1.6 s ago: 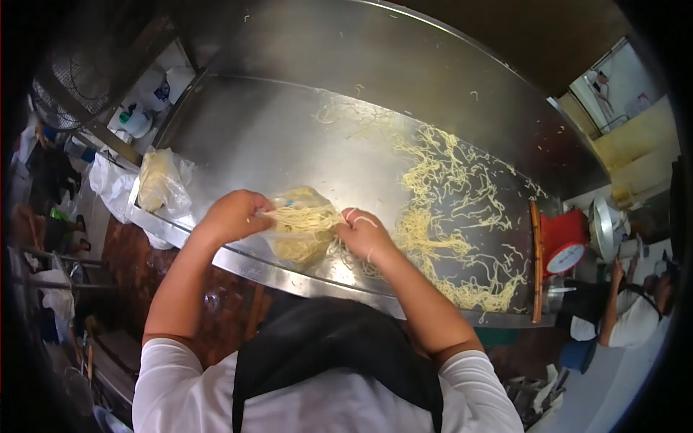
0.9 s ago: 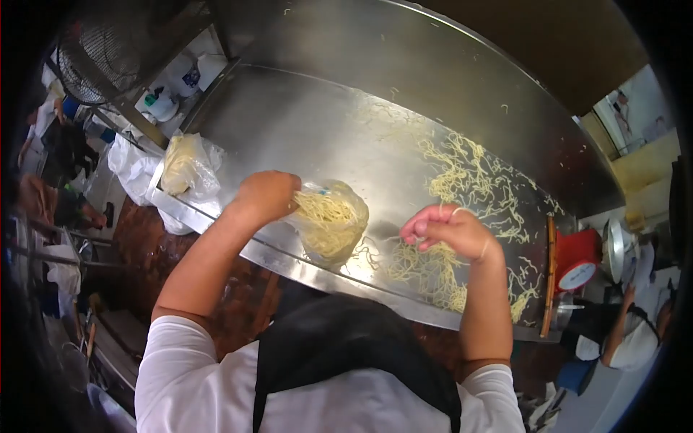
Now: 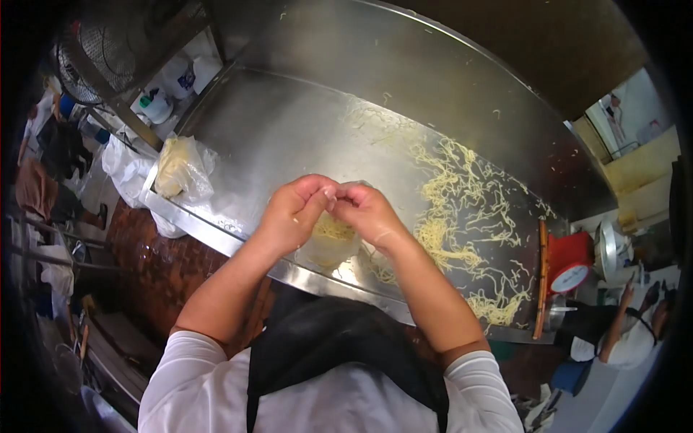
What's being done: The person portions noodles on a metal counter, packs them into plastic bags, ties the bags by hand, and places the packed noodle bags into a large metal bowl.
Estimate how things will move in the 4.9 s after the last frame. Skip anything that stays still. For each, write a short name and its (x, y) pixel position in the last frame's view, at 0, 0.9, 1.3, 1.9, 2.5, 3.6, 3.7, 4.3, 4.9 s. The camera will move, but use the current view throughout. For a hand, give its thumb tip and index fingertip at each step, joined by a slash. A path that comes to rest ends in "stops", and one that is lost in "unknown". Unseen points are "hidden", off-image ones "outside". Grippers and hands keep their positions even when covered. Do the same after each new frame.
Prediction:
clear plastic bag of noodles: (331, 233) (354, 248) (384, 258) (603, 269) (624, 249) (619, 260) (620, 263) (619, 266) (619, 275)
left hand: (329, 190)/(334, 194) (361, 238)/(363, 237) (307, 241)/(317, 226) (651, 216)/(652, 221) (651, 224)/(651, 228) (641, 230)/(641, 228) (639, 237)/(640, 230) (635, 244)/(637, 229) (627, 264)/(627, 261)
right hand: (328, 216)/(329, 209) (379, 229)/(379, 200) (432, 242)/(428, 235) (651, 281)/(653, 273) (645, 275)/(647, 267) (643, 275)/(642, 270) (646, 272)/(648, 268) (632, 255)/(632, 248) (635, 249)/(635, 247)

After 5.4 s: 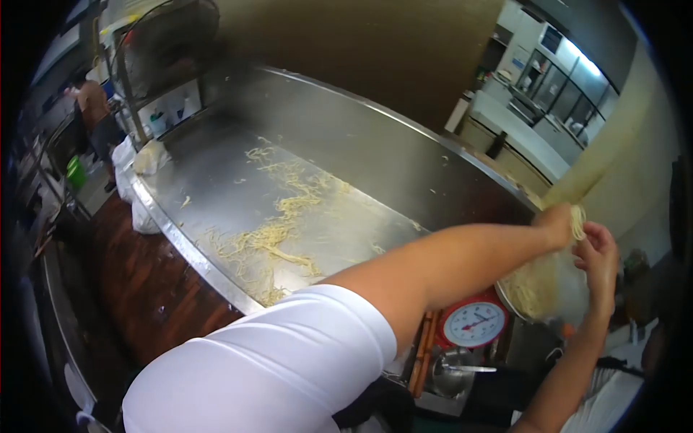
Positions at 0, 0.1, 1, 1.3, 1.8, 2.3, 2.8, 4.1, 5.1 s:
clear plastic bag of noodles: (536, 286) (539, 285) (527, 282) (538, 281) (534, 283) (535, 283) (536, 283) (536, 237) (264, 285)
handful of yellow noodles: (577, 223) (590, 203) (581, 167) (572, 203) (598, 154) (413, 220) (287, 256) (281, 241) hidden
left hand: (570, 221)/(566, 217) (583, 203)/(579, 200) (574, 161)/(578, 163) (573, 193)/(577, 199) (588, 137)/(596, 152) unknown
right hand: (582, 236)/(583, 226) (576, 235)/(577, 226) (542, 268)/(544, 262) (573, 230)/(572, 227) (556, 244)/(556, 235) unknown

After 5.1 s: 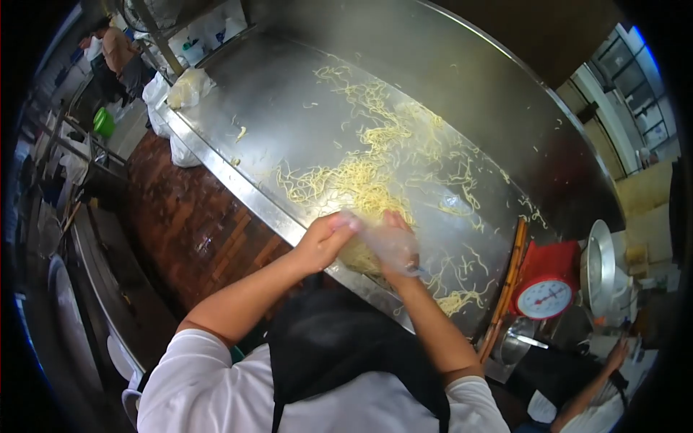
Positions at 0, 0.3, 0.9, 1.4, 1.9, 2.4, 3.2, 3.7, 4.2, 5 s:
clear plastic bag of noodles: (366, 249) (373, 249) (366, 248) (360, 243) (359, 247) (362, 251) (375, 251) (375, 228) (375, 236) (377, 230)
left hand: (358, 230)/(364, 228) (369, 238)/(367, 218) (370, 225)/(367, 221) (365, 191)/(372, 194) (367, 232)/(366, 205) (367, 231)/(372, 209) (366, 226)/(365, 227) (367, 243)/(363, 243) (376, 218)/(385, 207) (373, 218)/(385, 211)
right hand: (371, 247)/(375, 228) (382, 228)/(384, 224) (379, 218)/(377, 217) (372, 213)/(368, 212) (371, 194)/(361, 202) (370, 246)/(376, 234) (384, 235)/(387, 252) (355, 262)/(360, 275) (390, 211)/(389, 222) (386, 217)/(399, 187)

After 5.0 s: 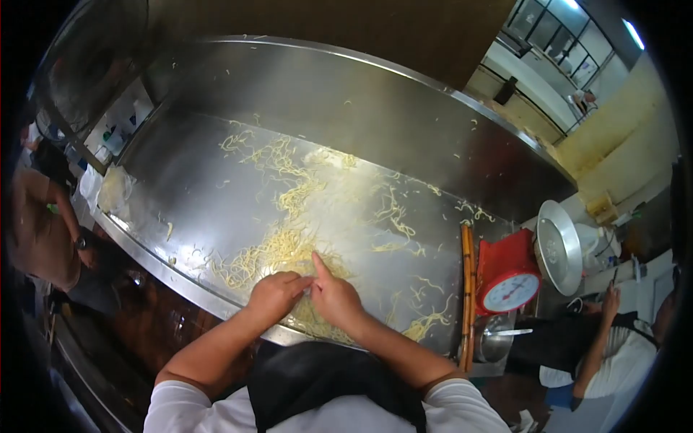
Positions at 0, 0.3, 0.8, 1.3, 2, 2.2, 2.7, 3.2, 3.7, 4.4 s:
clear plastic bag of noodles: (309, 303) (304, 303) (316, 310) (309, 307) (312, 304) (307, 306) (223, 304) (194, 362) outside hidden
left hand: (302, 293)/(310, 284) (301, 297)/(297, 288) (317, 295)/(312, 297) (317, 294)/(317, 283) (319, 295)/(317, 287) (313, 292)/(307, 301) (213, 290)/(213, 315) (175, 345)/(184, 365) outside unknown
right hand: (314, 288)/(317, 255) (308, 297)/(307, 279) (321, 298)/(314, 285) (326, 294)/(320, 287) (323, 298)/(318, 291) (315, 294)/(314, 290) (282, 305)/(284, 291) (267, 339)/(262, 326) (227, 383)/(221, 376) (192, 409)/(189, 404)

